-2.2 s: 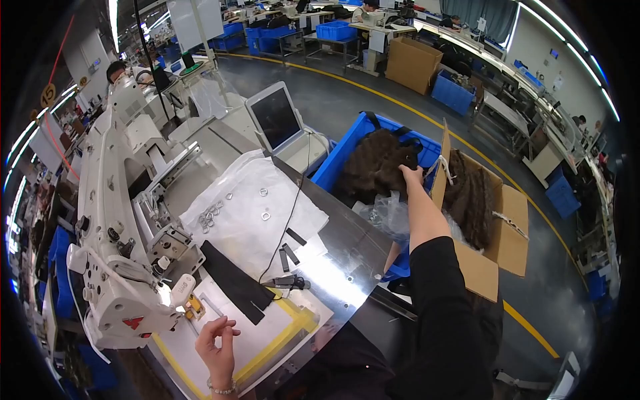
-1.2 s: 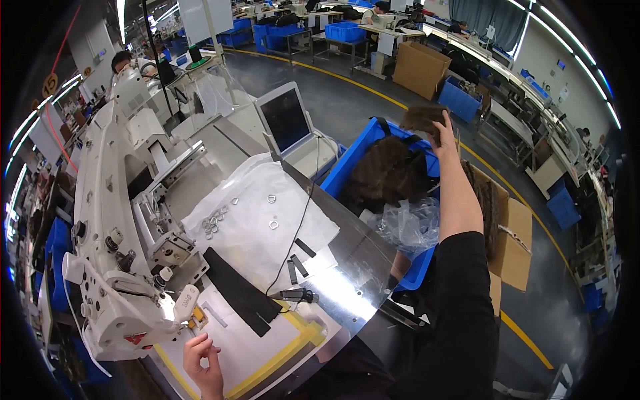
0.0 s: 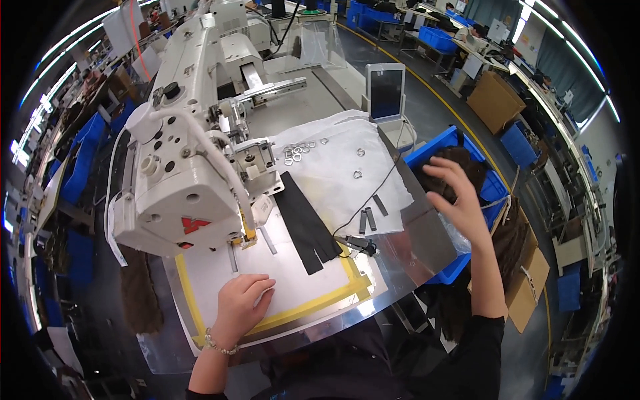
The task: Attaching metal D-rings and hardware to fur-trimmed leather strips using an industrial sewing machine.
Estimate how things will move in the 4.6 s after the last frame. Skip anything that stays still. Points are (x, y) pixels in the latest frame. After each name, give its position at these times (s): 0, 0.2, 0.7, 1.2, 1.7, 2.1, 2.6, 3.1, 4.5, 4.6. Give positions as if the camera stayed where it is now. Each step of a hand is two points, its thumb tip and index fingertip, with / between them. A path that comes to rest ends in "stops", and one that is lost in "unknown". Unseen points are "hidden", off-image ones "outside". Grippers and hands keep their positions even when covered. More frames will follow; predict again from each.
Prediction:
black strap: (302, 222) (302, 222) (302, 222) (302, 219) (303, 218) (303, 220) (303, 226) (298, 216) (284, 241) (284, 241)
left hand: (269, 291)/(272, 284) (289, 280)/(293, 274) (315, 268)/(320, 258) (307, 258)/(307, 239) (310, 258)/(302, 237) (308, 259)/(301, 238) (306, 252)/(302, 239) (307, 256)/(311, 251) (292, 306)/(297, 301) (292, 305)/(297, 300)
right hand: (431, 198)/(427, 171) (362, 258)/(348, 255) (350, 266)/(335, 266) (322, 255)/(321, 244) (321, 253)/(319, 249) (323, 255)/(319, 250) (327, 249)/(321, 228) (314, 245)/(293, 235) (314, 294)/(289, 281) (311, 294)/(287, 283)

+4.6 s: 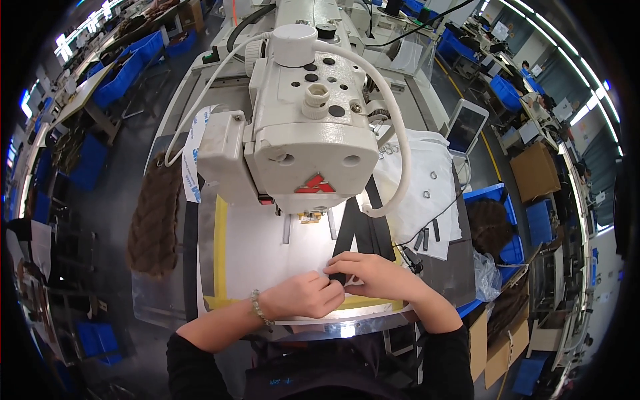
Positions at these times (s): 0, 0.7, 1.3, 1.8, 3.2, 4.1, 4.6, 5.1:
black strap: (346, 230) (339, 242) (343, 244) (327, 233) (310, 218) stops
left hand: (324, 294)/(333, 291) (326, 293)/(333, 291) (328, 303)/(336, 299) (325, 295)/(333, 288) (330, 273)/(324, 236) (329, 269)/(326, 231) stops
right hand: (348, 290)/(330, 271) (351, 264)/(327, 246) (353, 247)/(336, 222) (361, 234)/(339, 218) (353, 239)/(339, 224) stops

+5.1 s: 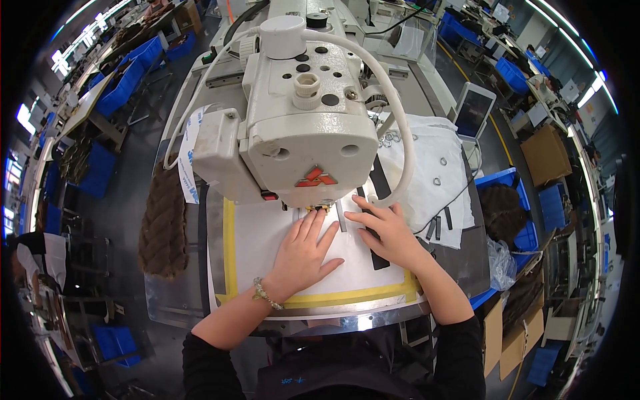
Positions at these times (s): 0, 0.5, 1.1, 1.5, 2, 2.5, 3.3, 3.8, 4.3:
brown fur strip with black backing: hidden hidden hidden hidden hidden hidden (516, 309) (532, 320) (529, 321)
left hand: (340, 260)/(335, 222) (340, 259)/(335, 221) (341, 260)/(338, 224) (343, 265)/(345, 233) (347, 277)/(356, 255) (334, 283)/(348, 269) (351, 274)/(368, 264) (377, 287)/(399, 281) (406, 324)/(425, 309)
right hand: (364, 232)/(349, 216) (365, 231)/(349, 215) (365, 232)/(349, 216) (417, 221)/(409, 199) (542, 297)/(546, 290) (495, 311)/(492, 312) (504, 321)/(514, 324) (534, 333)/(540, 332) (543, 333)/(547, 330)

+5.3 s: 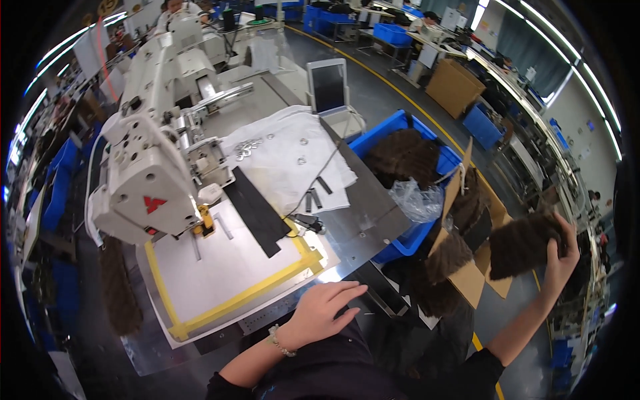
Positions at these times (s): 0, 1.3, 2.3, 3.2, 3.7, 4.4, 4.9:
brown fur strip with black backing: (522, 241) (290, 293) (291, 313) (270, 319) (241, 299) (253, 301) (256, 303)
brown fur strip with black backing: (518, 256) (286, 265) (346, 260) (373, 218) (374, 212) stops
left hand: (354, 311)/(363, 287) (281, 301)/(263, 278) (285, 326)/(279, 312) (265, 325)/(247, 307) (240, 295)/(211, 266) (234, 305)/(229, 259) (240, 288)/(247, 256)
right hand: (549, 238)/(552, 214) (310, 281)/(307, 279) (353, 253)/(347, 236) (362, 172)/(357, 149) (259, 288)/(239, 291) (263, 279)/(240, 272) (263, 283)/(246, 278)

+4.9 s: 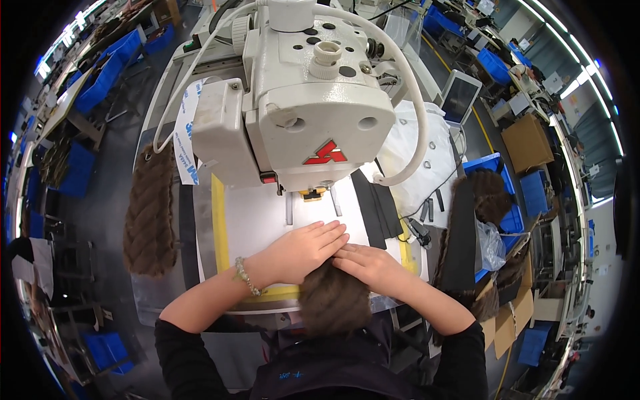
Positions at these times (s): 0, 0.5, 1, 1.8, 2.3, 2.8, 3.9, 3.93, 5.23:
brown fur strip with black backing: (333, 290) (328, 288) (324, 289) (326, 290) (325, 285) (324, 268) stops
left hand: (319, 266)/(345, 237) (314, 267)/(327, 250) (307, 265)/(319, 247) (307, 267)/(315, 248) (306, 263)/(311, 250) (303, 224)/(309, 212) (298, 218)/(302, 207) (297, 218)/(303, 207) (291, 222)/(295, 209)
right hand: (349, 271)/(335, 260) (339, 267)/(322, 241) (333, 269)/(317, 245) (341, 268)/(325, 252) (338, 261)/(329, 249) (333, 224)/(325, 213) (335, 219)/(324, 209) stops

